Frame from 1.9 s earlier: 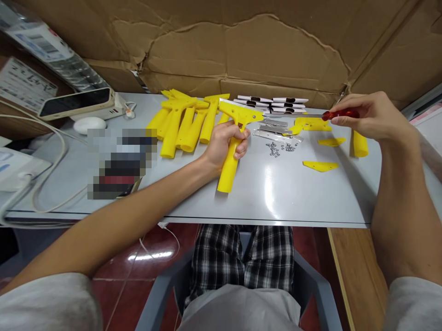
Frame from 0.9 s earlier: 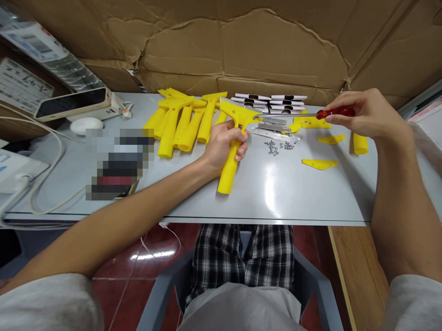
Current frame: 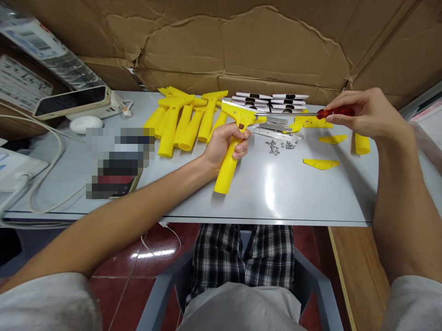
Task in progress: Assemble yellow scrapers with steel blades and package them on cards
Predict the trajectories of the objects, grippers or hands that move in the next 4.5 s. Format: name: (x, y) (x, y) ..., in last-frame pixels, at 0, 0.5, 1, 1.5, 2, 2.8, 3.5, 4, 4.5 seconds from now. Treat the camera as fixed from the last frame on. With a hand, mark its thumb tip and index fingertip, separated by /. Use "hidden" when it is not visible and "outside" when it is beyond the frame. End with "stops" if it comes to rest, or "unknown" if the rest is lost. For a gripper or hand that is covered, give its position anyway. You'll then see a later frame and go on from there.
yellow scraper with steel blade: (233, 144) (233, 145) (231, 144) (233, 141) (233, 141) (233, 142) (245, 151) (240, 148) (238, 147)
red-handled screwdriver: (319, 114) (318, 114) (327, 107) (309, 129) stops
left hand: (245, 136)/(240, 128) (245, 135)/(240, 128) (242, 135)/(238, 125) (243, 133)/(237, 125) (246, 137)/(240, 129) (246, 138)/(239, 127) (259, 156)/(255, 149) (254, 148)/(252, 141) (251, 146)/(249, 140)
right hand: (326, 120)/(321, 113) (325, 119)/(321, 112) (333, 114)/(332, 100) (314, 134)/(312, 126) (273, 145)/(267, 145) (276, 146)/(274, 150) (272, 130)/(275, 134) (268, 123)/(274, 128) (256, 122)/(268, 128)

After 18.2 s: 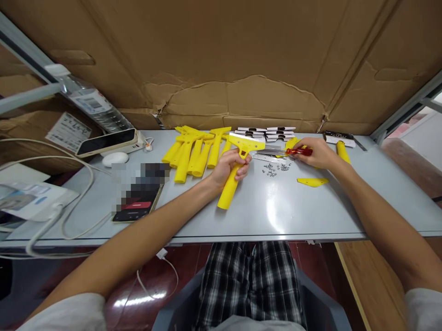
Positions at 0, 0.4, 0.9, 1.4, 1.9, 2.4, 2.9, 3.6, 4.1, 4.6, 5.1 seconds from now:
yellow scraper with steel blade: (236, 168) (239, 168) (243, 164) (241, 171) (243, 174) (245, 175) (246, 177) (264, 173) (262, 178) stops
red-handled screwdriver: (287, 152) (287, 154) (276, 156) stops
small metal fastener: hidden hidden hidden hidden hidden hidden (277, 162) (279, 152) (275, 154) (273, 157) (276, 158)
left hand: (247, 163)/(241, 157) (246, 158)/(244, 157) (252, 150)/(245, 149) (251, 153)/(242, 150) (247, 159)/(242, 154) (250, 160)/(247, 160) (249, 160)/(248, 160) (266, 155)/(264, 155) (268, 160)/(265, 160) stops
right hand: (295, 155)/(294, 151) (292, 160)/(287, 152) (285, 161)/(277, 163) (280, 167)/(275, 170) (280, 169)/(275, 166) (278, 167)/(278, 169) (279, 162)/(277, 164) (278, 151)/(275, 151) (274, 155)/(272, 155) (272, 159)/(273, 159) (275, 157)/(277, 158)

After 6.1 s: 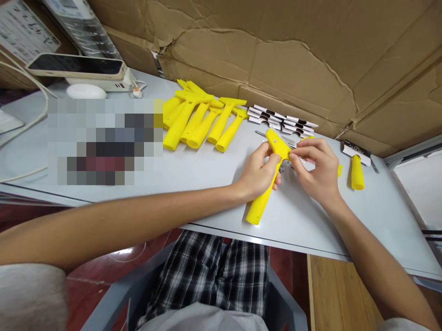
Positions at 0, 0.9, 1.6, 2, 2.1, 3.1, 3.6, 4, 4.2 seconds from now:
yellow scraper with steel blade: (270, 175) (270, 176) (271, 176) (268, 165) (265, 162) (261, 147) (271, 156) (271, 165) (268, 166)
red-handled screwdriver: hidden hidden hidden (298, 154) (299, 153) (299, 152) (308, 155) hidden hidden
left hand: (281, 155)/(280, 155) (281, 156)/(282, 155) (280, 156)/(282, 155) (274, 146)/(279, 148) (275, 144)/(279, 148) (273, 147)/(285, 136) (286, 145)/(289, 134) (293, 159)/(292, 145) (291, 160)/(289, 146)
right hand: (292, 155)/(290, 154) (290, 153)/(291, 154) (288, 156)/(291, 154) (310, 146)/(310, 147) (311, 151)/(310, 152) (307, 159)/(303, 151) (310, 148)/(307, 137) unknown

